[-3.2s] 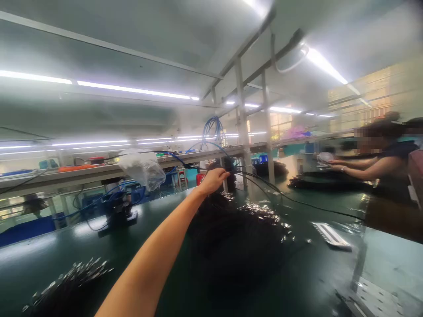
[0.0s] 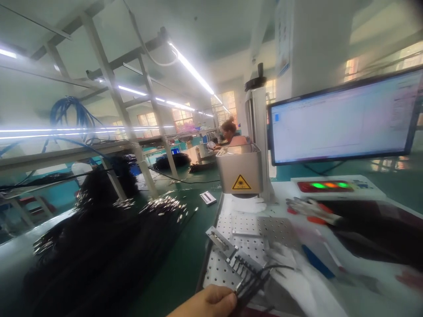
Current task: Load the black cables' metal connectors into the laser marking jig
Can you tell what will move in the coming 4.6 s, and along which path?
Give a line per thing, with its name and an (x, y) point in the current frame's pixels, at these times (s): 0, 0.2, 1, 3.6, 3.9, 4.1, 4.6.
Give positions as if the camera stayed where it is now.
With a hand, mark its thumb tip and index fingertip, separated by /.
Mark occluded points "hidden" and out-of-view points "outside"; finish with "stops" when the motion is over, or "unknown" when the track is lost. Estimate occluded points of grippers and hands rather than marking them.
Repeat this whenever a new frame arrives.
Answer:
bunch of black cables with metal connectors: (250, 288) (253, 291) outside (245, 289) (244, 288) (244, 286) (243, 283)
right hand: (278, 249)/(268, 242) (277, 248)/(266, 255) (266, 265)/(255, 269) unknown

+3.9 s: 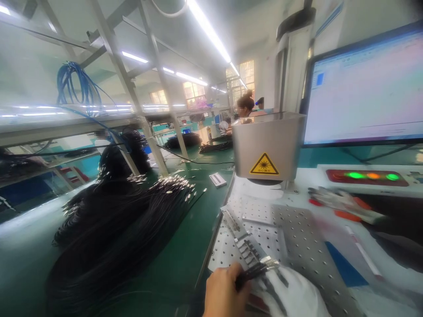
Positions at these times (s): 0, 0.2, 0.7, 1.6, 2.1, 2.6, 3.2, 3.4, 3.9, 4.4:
bunch of black cables with metal connectors: (250, 274) (250, 272) (249, 270) (243, 254) (243, 256) (244, 259) (245, 262) (244, 262) (241, 257) (243, 258)
left hand: (243, 286)/(242, 290) (243, 286)/(243, 289) (247, 284)/(241, 288) (243, 253)/(239, 271) (247, 269)/(242, 269) (240, 271)/(235, 276) (240, 271)/(234, 278) (240, 272)/(234, 278) (239, 263)/(239, 265) (237, 262)/(238, 270)

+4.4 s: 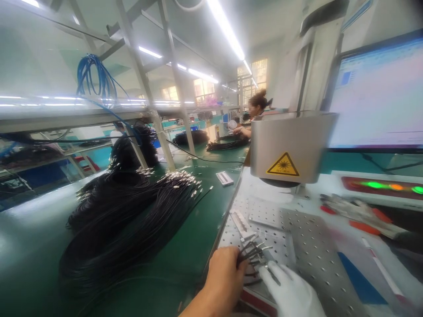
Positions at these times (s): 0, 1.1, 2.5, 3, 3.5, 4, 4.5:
bunch of black cables with metal connectors: (248, 258) (247, 260) (246, 263) (240, 262) (248, 264) (247, 266) (244, 263)
left hand: (242, 262)/(242, 270) (243, 261)/(240, 261) (247, 262)/(235, 263) (235, 254)/(236, 252) (244, 252)/(244, 259) (244, 256)/(244, 259) (242, 248)/(244, 244)
right hand: (288, 289)/(260, 269) (284, 292)/(256, 264) (282, 276)/(253, 258) (280, 277)/(252, 258) (271, 278)/(250, 257) (275, 280)/(250, 257) (277, 277)/(248, 252)

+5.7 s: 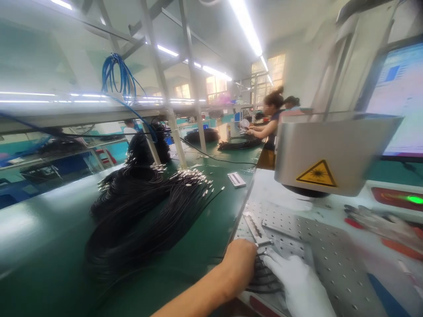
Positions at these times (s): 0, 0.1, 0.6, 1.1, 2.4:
left hand: (248, 262)/(251, 264) (250, 258)/(254, 260) (253, 264)/(260, 262) (283, 309)/(284, 303) (259, 244)/(263, 249)
right hand: (291, 284)/(262, 258) (289, 278)/(261, 257) (306, 274)/(277, 249) (325, 311)/(297, 282) (300, 279)/(291, 265)

